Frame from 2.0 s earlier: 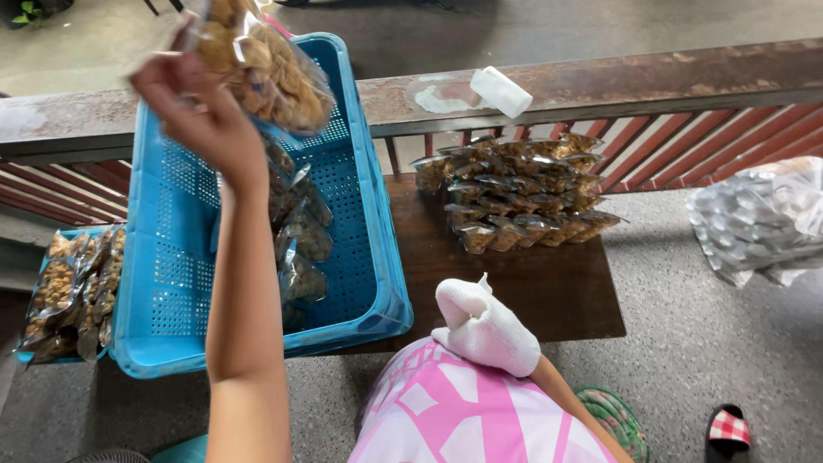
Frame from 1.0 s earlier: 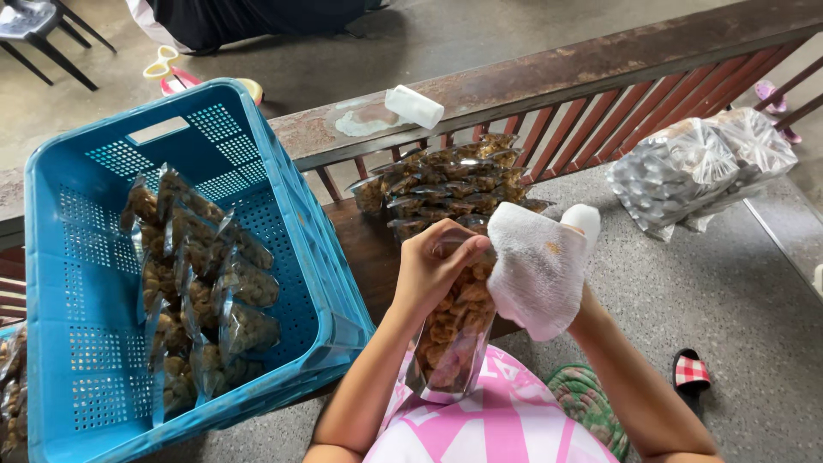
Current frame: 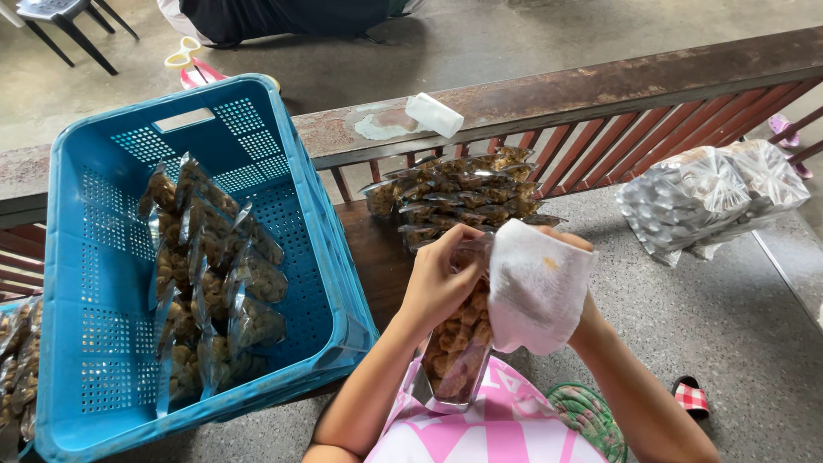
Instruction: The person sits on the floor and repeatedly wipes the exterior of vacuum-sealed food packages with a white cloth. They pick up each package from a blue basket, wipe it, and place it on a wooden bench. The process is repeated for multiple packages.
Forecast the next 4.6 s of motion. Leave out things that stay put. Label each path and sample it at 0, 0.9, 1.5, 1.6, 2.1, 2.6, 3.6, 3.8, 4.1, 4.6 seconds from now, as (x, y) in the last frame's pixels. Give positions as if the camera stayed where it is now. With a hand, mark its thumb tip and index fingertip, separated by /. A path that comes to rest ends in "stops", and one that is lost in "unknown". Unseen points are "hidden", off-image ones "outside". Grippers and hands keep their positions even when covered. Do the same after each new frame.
white cloth: (538, 286) (528, 286) (545, 290) (559, 280) (517, 266) (541, 290) (482, 297) (503, 263) (494, 294) (490, 296)
clear foil-backed snack pouch: (460, 332) (449, 335) (449, 316) (461, 313) (445, 324) (439, 307) (458, 233) (463, 264) (442, 233) (429, 222)
left hand: (488, 255)/(485, 241) (461, 249)/(470, 241) (445, 241)/(444, 236) (448, 242)/(446, 240) (456, 255)/(456, 246) (431, 235)/(431, 235) (441, 229)/(458, 205) (456, 278)/(468, 228) (451, 271)/(441, 227) (429, 265)/(430, 255)
right hand: (496, 270)/(501, 256) (495, 287)/(490, 246) (524, 286)/(530, 230) (530, 282)/(543, 226) (478, 283)/(482, 241) (502, 283)/(525, 254) (456, 312)/(457, 283) (455, 283)/(460, 255) (450, 272)/(467, 234) (444, 282)/(460, 251)

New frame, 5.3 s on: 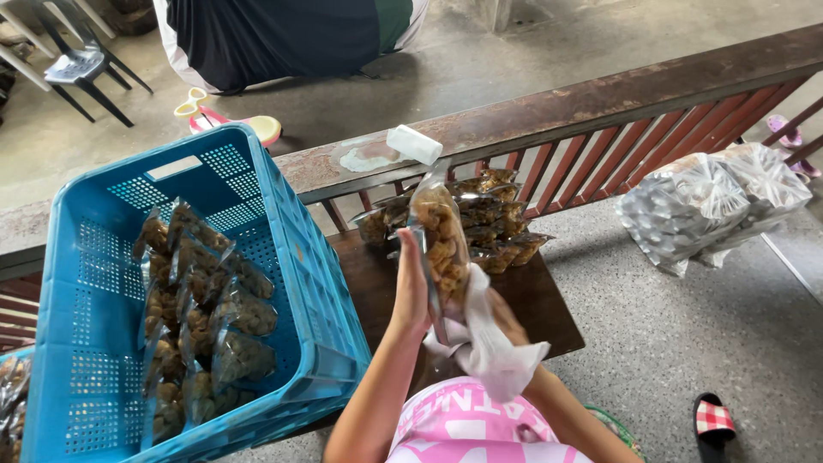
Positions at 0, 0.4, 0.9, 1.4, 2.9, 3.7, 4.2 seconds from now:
white cloth: (494, 345) (517, 276) (433, 300) (391, 231) (423, 252) (318, 334) (393, 325)
clear foil-backed snack pouch: (441, 251) (469, 248) (386, 270) (363, 228) hidden (330, 245) (330, 245)
clear foil-backed snack pouch: (246, 311) (246, 311) (246, 311) (246, 311) (246, 311) (188, 272) (213, 194)
left hand: (402, 240)/(427, 218) (486, 281)/(454, 233) (355, 246)/(359, 247) (346, 218)/(343, 201) (358, 208)/(356, 199) (180, 252)/(176, 248) (146, 221)/(141, 212)
right hand: (461, 323)/(467, 277) (464, 285)/(468, 245) (416, 275)/(413, 261) (371, 207)/(368, 202) (432, 244)/(420, 234) (274, 312)/(289, 316) (387, 267)/(378, 265)

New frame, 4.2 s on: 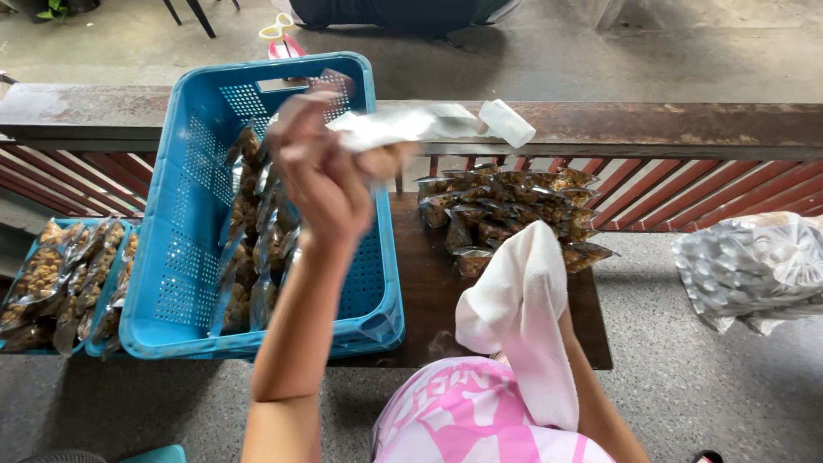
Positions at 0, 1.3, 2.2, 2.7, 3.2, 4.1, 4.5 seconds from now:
white cloth: (521, 309) (560, 291) (555, 305) (565, 315) (566, 281) (596, 247) (576, 266)
clear foil-backed snack pouch: (399, 132) (514, 359) (505, 363) (499, 320) (493, 321) (511, 299) (518, 263)
left hand: (347, 143)/(343, 133) (533, 286)/(546, 267) (543, 264)/(551, 255) (513, 248)/(512, 251) (500, 248)/(499, 252) (480, 212)/(486, 233) (497, 202)/(476, 182)
right hand: (531, 250)/(518, 246) (551, 304)/(559, 278) (546, 322)/(554, 270) (577, 268)/(586, 263) (539, 279)/(543, 251) (567, 252)/(563, 244) (539, 288)/(534, 267)

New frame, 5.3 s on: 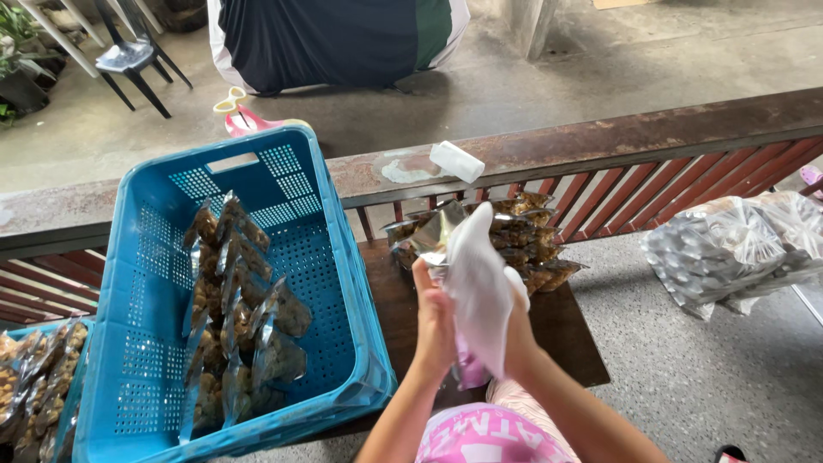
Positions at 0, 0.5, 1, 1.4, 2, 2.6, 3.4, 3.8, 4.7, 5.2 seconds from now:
white cloth: (484, 289) (501, 303) (520, 341) (514, 352) (494, 295) (503, 332) (447, 270) (438, 273) (455, 278) (454, 294)
clear foil-backed snack pouch: (447, 264) (452, 263) (439, 249) (459, 255) (468, 267) (420, 273) (406, 244) (405, 248) (405, 263) (405, 282)
clear foil-backed snack pouch: (285, 311) (285, 311) (285, 311) (285, 311) (285, 311) (285, 311) (285, 311) (285, 311) (285, 311) (267, 300)
left hand: (437, 295)/(444, 252) (462, 297)/(429, 266) (393, 255)/(414, 246) (408, 242)/(414, 230) (462, 309)/(461, 240) (374, 270)/(409, 241) (399, 243)/(386, 233) (401, 241)/(384, 231) (425, 215)/(418, 204) (259, 281)/(247, 286)
right hand: (463, 303)/(463, 275) (479, 295)/(479, 269) (460, 310)/(503, 258) (463, 331)/(478, 277) (469, 294)/(490, 244) (505, 300)/(510, 283) (421, 244)/(414, 232) (421, 248)/(414, 237) (448, 283)/(437, 241) (396, 289)/(395, 272)

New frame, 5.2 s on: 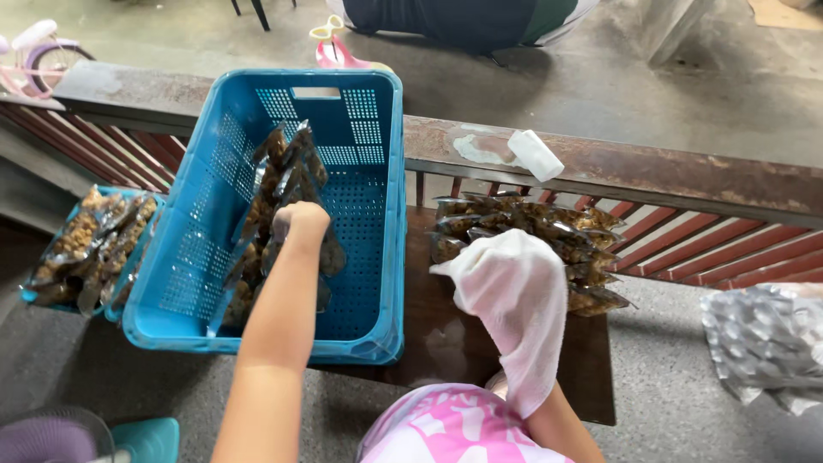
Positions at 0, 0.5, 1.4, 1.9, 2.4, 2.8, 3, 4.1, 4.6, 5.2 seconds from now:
white cloth: (517, 302) (525, 320) (577, 418) (614, 404) (595, 376) (575, 361) (588, 353) (596, 361) (604, 365) (569, 352)
clear foil-backed snack pouch: (321, 244) (332, 99) (517, 392) (503, 400) (514, 418) (505, 416) (494, 394) (514, 385) (537, 328) (537, 306)
left hand: (320, 225)/(308, 227) (297, 113)/(282, 120) (525, 301)/(517, 302) (532, 329)/(529, 322) (546, 334)/(563, 334) (534, 324)/(545, 327) (529, 311)/(529, 319) (542, 310)/(550, 304) (514, 235)/(519, 246) (544, 287)/(537, 248)
right hand: (459, 278)/(465, 263) (446, 310)/(458, 302) (533, 364)/(530, 337) (585, 384)/(589, 352) (553, 375)/(568, 331) (557, 384)/(557, 349) (583, 390)/(588, 345) (567, 362)/(562, 314) (577, 321)/(570, 281) (565, 322)/(549, 293)

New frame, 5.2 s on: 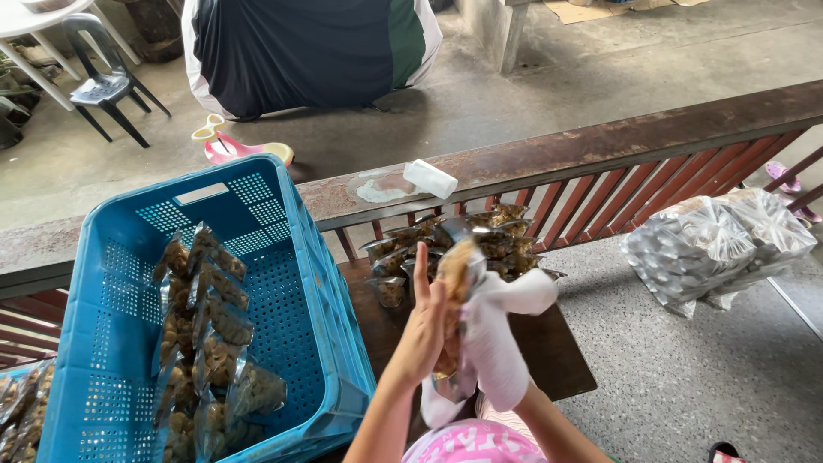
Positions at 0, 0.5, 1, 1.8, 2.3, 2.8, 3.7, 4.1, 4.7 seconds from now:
white cloth: (495, 332) (483, 319) (491, 324) (489, 313) (482, 335) (436, 313) (464, 326) (413, 328) (384, 370)
clear foil-backed snack pouch: (457, 302) (419, 260) (423, 266) (456, 269) (439, 274) (398, 306) (376, 309) hidden hidden
left hand: (442, 284)/(432, 252) (433, 301)/(404, 265) (442, 305)/(402, 271) (461, 298)/(449, 261) (431, 276)/(423, 255) (405, 302)/(386, 293) (408, 294)/(393, 287) (365, 331)/(364, 315) (175, 291)/(160, 295)
right hand: (480, 307)/(462, 287) (438, 313)/(448, 278) (453, 303)/(464, 273) (466, 268)/(456, 254) (462, 327)/(458, 308) (424, 300)/(412, 297) (462, 317)/(460, 310) (409, 316)/(389, 311) (381, 350)/(354, 330)

